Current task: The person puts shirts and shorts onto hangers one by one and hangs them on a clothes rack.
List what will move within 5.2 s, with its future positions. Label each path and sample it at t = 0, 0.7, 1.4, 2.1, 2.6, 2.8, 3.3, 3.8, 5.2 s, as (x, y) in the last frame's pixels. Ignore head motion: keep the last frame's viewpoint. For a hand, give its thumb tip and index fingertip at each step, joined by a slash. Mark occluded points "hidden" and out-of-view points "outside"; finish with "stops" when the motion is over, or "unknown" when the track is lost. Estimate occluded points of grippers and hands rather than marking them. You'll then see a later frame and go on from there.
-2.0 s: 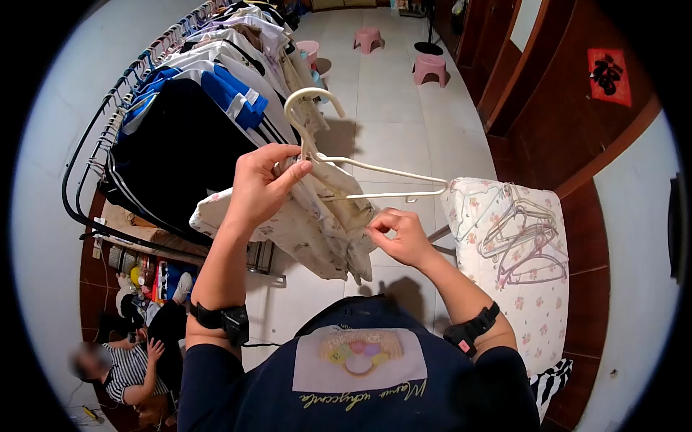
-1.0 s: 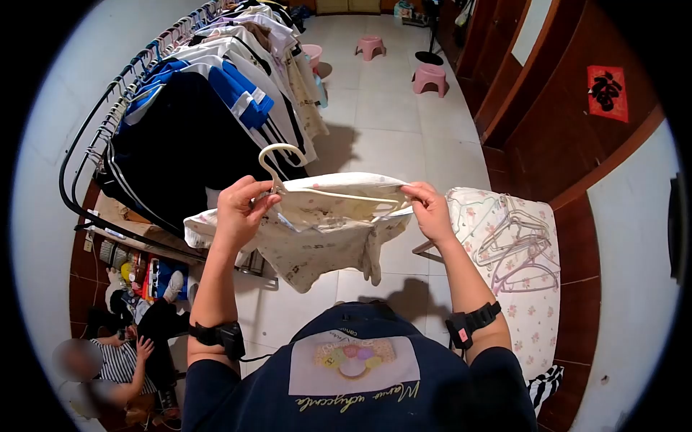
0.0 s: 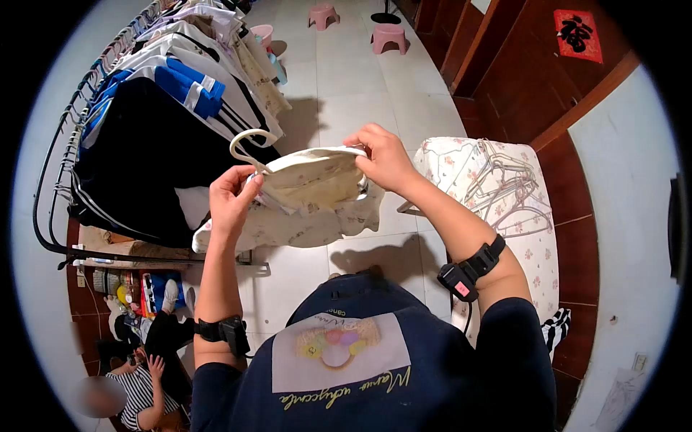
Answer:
cream printed T-shirt: (308, 203) (306, 200) (318, 199) (320, 196) (316, 193) (320, 200) (297, 196) (285, 183) (210, 219)
white plastic hanger: (265, 172) (253, 172) (277, 163) (279, 152) (312, 149) (297, 160) (262, 141) (225, 146) (184, 165)
left hand: (260, 175)/(259, 171) (250, 171)/(258, 159) (258, 190)/(254, 170) (247, 174)/(243, 166) (251, 180)/(247, 170) (287, 174)/(278, 160) (251, 159)/(250, 162) (223, 166)/(230, 168) (176, 211)/(186, 206)
right hand: (361, 151)/(351, 141) (355, 156)/(345, 151) (371, 150)/(361, 142) (373, 144)/(366, 137) (346, 128)/(354, 136) (334, 137)/(337, 137) (343, 160)/(342, 155) (315, 189)/(306, 186) (214, 143)/(203, 135)

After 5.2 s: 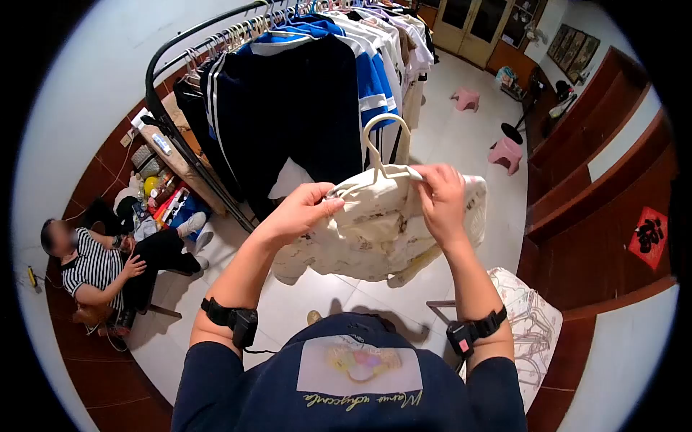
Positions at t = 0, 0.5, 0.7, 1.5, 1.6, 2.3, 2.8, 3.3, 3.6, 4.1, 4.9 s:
cream printed T-shirt: (368, 232) (338, 225) (337, 218) (396, 214) (403, 215) (489, 163) (458, 150) (438, 167) (380, 187) (288, 109) (285, 127)
white plastic hanger: (379, 173) (339, 167) (340, 151) (403, 134) (425, 136) (538, 91) (489, 62) (483, 85) (396, 98) (275, 26) (246, 51)
left hand: (346, 201)/(349, 202) (292, 169)/(299, 174) (278, 170)/(276, 174) (377, 202)/(380, 178) (372, 175)/(375, 154) (439, 172)/(448, 162) (423, 57)/(422, 57) (372, 74)/(369, 74) (290, 130)/(293, 127) (242, 87)/(222, 58) (300, 193)/(306, 188)
right hand: (415, 180)/(414, 168) (381, 175)/(385, 171) (376, 164)/(381, 162) (382, 158)/(387, 152) (411, 160)/(413, 152) (544, 120)/(539, 119) (537, 121)/(538, 110) (518, 118)/(515, 114) (438, 95)/(436, 87) (308, 27)/(312, 25) (372, 116)/(377, 102)

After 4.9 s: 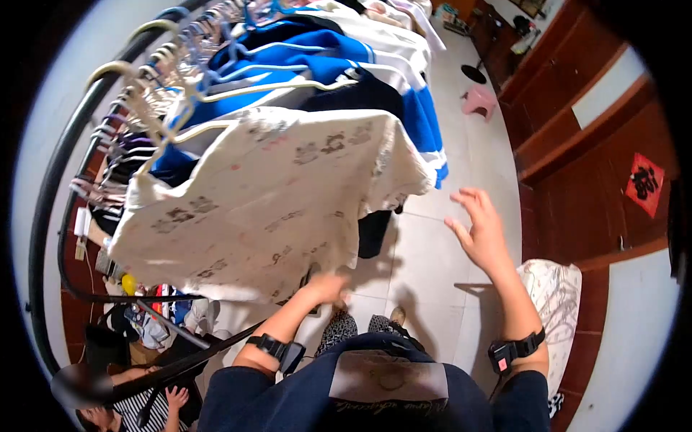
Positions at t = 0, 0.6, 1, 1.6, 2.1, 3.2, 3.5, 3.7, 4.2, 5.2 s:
thin pale pink hanger: hidden hidden (553, 310) (553, 310) (553, 310) (560, 318) (562, 320) (562, 325) (549, 339) (539, 346)
left hand: (345, 295)/(345, 281) (433, 339)/(431, 321) (488, 369)/(487, 353) (542, 334)/(540, 326) (551, 305)/(548, 295) (559, 317)/(560, 314) (558, 329)/(559, 327) (557, 337)/(557, 334) (541, 355)/(544, 351) (556, 308)/(551, 307)
right hand: (452, 217)/(457, 192) (495, 336)/(501, 321) (519, 380)/(524, 370) (534, 403)/(536, 400) (548, 385)/(548, 383) (542, 402)/(540, 400) (541, 401)/(542, 397) (540, 400)/(541, 397) (540, 400)/(541, 396) (540, 388)/(538, 386)

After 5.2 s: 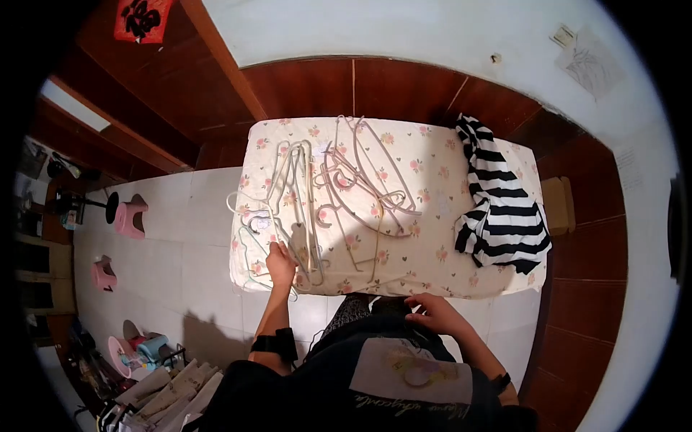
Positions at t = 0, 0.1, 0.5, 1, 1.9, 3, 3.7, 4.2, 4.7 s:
white plastic hanger: (276, 205) (280, 203) (387, 216) (526, 366) (578, 302) (568, 293) (544, 398) outside outside
black and white striped shirt: (501, 205) (501, 205) (501, 205) (501, 205) (501, 205) (497, 274) (444, 335) (356, 394) (321, 412)
left hand: (283, 240)/(283, 248) (282, 236)/(283, 246) (361, 275)/(352, 284) (487, 358)/(477, 354) (507, 280)/(512, 270) (576, 346)/(580, 327) outside outside outside
right hand: (407, 315)/(408, 300) (407, 317)/(408, 302) (440, 322)/(441, 304) (520, 357)/(521, 352) (565, 313)/(563, 308) (567, 297)/(568, 289) (550, 406)/(546, 405) outside outside

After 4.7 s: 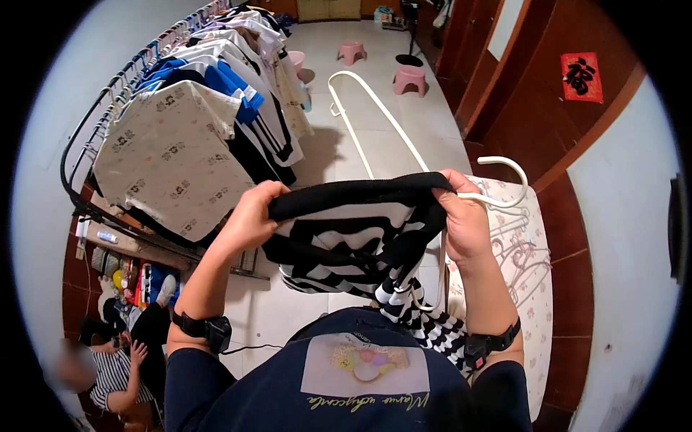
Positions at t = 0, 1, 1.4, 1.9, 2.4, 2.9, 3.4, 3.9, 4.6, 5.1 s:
white plastic hanger: (427, 175) (361, 136) (335, 120) (278, 116) (265, 145) (318, 148) (270, 195) (276, 173) (266, 143) (261, 129)
black and white striped shirt: (362, 240) (309, 240) (297, 233) (273, 212) (267, 219) (219, 207) (271, 224) (293, 227) (255, 201) (266, 213)
left hand: (279, 208)/(279, 192) (201, 240)/(205, 236) (192, 203)/(200, 208) (194, 230)/(195, 223) (177, 197)/(193, 191) (188, 196)/(192, 169) (247, 197)/(257, 178) (256, 181)/(260, 159) (248, 138)/(242, 129) (245, 137)/(236, 123)
right hand: (434, 176)/(429, 178) (364, 136)/(360, 143) (350, 109)/(339, 131) (280, 102)/(274, 124) (263, 145)/(279, 154) (330, 139)/(322, 138) (269, 191)/(268, 191) (272, 175)/(265, 170) (344, 133)/(358, 122) (287, 185)/(284, 169)

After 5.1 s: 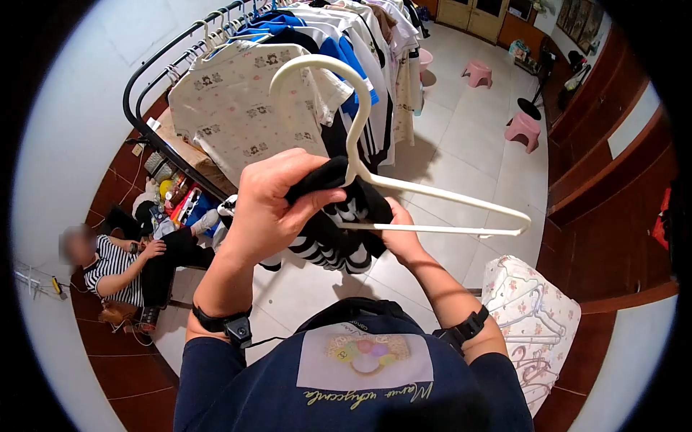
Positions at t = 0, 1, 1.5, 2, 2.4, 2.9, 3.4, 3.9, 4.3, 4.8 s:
white plastic hanger: (362, 192) (288, 205) (274, 215) (281, 219) (304, 224) (296, 224) (304, 243) (294, 235) (275, 224) (274, 222)
black and white striped shirt: (330, 229) (343, 240) (323, 238) (326, 240) (335, 247) (329, 250) (339, 260) (340, 258) (319, 247) (313, 246)
left hand: (338, 192)/(333, 169) (281, 216)/(273, 208) (266, 226)/(259, 222) (270, 231)/(264, 227) (292, 234)/(285, 223) (284, 235)/(277, 227) (286, 249)/(282, 241) (278, 241)/(271, 236) (266, 232)/(255, 226) (254, 223)/(257, 223)
right hand: (364, 221)/(369, 200) (422, 223)/(431, 197) (383, 220)/(418, 192) (408, 203)/(414, 196) (434, 197)/(439, 193) (386, 217)/(397, 210) (375, 244)/(383, 246) (381, 225)/(388, 228) (396, 231)/(390, 215) (391, 226)/(383, 213)

